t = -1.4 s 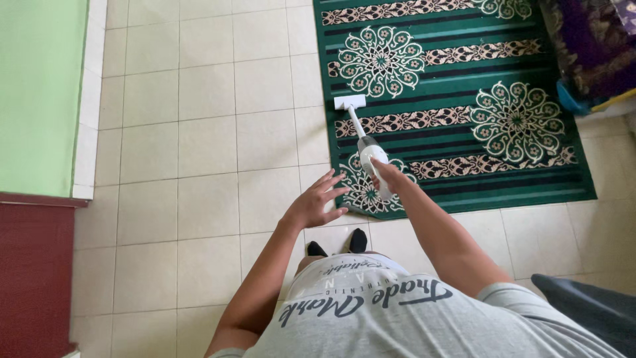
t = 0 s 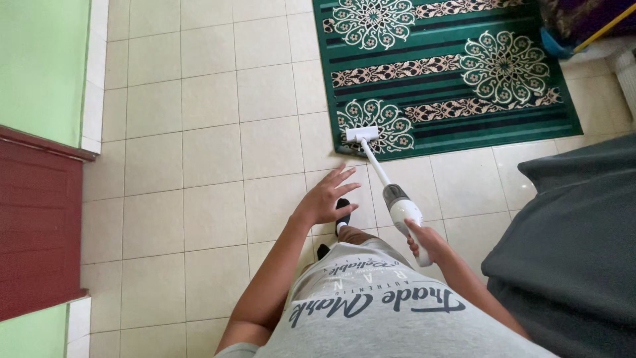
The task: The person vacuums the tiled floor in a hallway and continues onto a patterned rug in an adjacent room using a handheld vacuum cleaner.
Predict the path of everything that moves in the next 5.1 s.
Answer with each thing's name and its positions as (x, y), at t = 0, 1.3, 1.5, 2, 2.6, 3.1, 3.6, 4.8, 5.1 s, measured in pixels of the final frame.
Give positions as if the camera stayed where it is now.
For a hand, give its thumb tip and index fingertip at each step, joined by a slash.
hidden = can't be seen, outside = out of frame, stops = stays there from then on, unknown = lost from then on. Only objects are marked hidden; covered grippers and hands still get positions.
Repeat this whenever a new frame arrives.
white stick vacuum cleaner: (396, 197) (408, 132) (419, 160) (420, 178) (415, 94) (414, 54) (403, 13) (426, 15) (451, 32)
left hand: (355, 207)/(359, 186) (398, 157)/(400, 138) (393, 175)/(396, 155) (388, 190)/(393, 170) (415, 113)/(416, 94) (430, 72)/(433, 52) (418, 17)/(419, 0) outside outside
right hand: (407, 220)/(410, 235) (413, 150)/(412, 166) (427, 183)/(427, 198) (429, 202)/(428, 217) (421, 108)/(421, 125) (416, 63)/(416, 80) (405, 22)/(404, 40) (434, 32)/(434, 47) (466, 49)/(468, 64)

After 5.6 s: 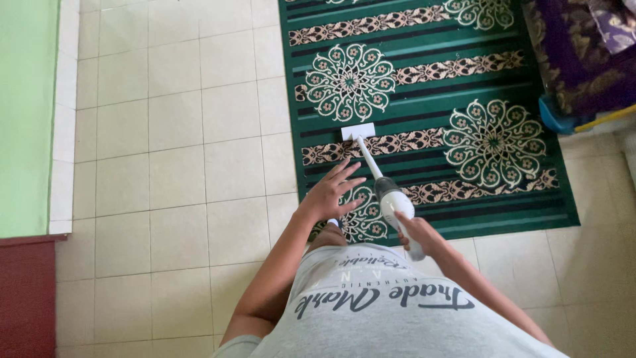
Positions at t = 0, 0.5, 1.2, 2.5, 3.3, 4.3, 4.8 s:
white stick vacuum cleaner: (387, 189) (376, 158) (373, 118) (401, 102) (392, 70) (489, 158) (469, 105)
left hand: (360, 203)/(364, 181) (351, 179)/(356, 157) (344, 170)/(347, 148) (381, 159)/(385, 139) (375, 114)/(380, 96) (466, 160)/(471, 135) (468, 141)/(476, 110)
right hand: (397, 214)/(400, 231) (383, 181)/(385, 196) (377, 130)/(378, 146) (403, 118)/(407, 129) (392, 85)/(391, 97) (501, 184)/(506, 199) (471, 122)/(474, 137)

